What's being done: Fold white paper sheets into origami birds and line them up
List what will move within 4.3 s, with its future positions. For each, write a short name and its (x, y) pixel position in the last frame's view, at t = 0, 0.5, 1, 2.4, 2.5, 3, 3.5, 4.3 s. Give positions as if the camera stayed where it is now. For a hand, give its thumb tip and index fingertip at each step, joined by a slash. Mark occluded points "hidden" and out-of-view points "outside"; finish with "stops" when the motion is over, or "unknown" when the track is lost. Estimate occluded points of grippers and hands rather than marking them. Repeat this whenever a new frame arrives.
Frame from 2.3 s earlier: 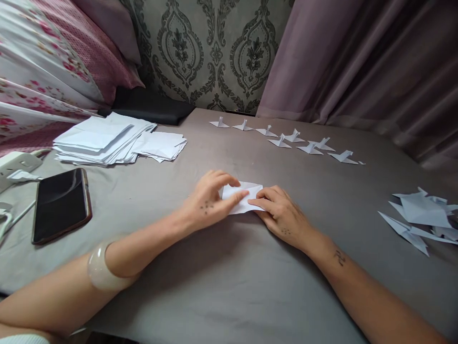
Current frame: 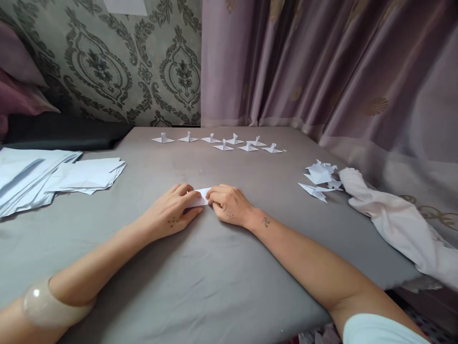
small white folded paper sheet: (200, 198) (200, 185) (197, 199) stops
left hand: (200, 208)/(202, 201) (191, 190)/(192, 190) (190, 198)/(192, 194) (194, 206)/(193, 209) (196, 207)/(192, 209) (185, 204)/(189, 206) (187, 201)/(186, 207) (187, 201)/(182, 206)
right hand: (216, 201)/(210, 208) (222, 189)/(214, 184) (207, 204)/(198, 204) (205, 200)/(196, 197) (205, 201)/(197, 196) (203, 204)/(198, 201) (201, 198)/(203, 203) (201, 197)/(207, 201)

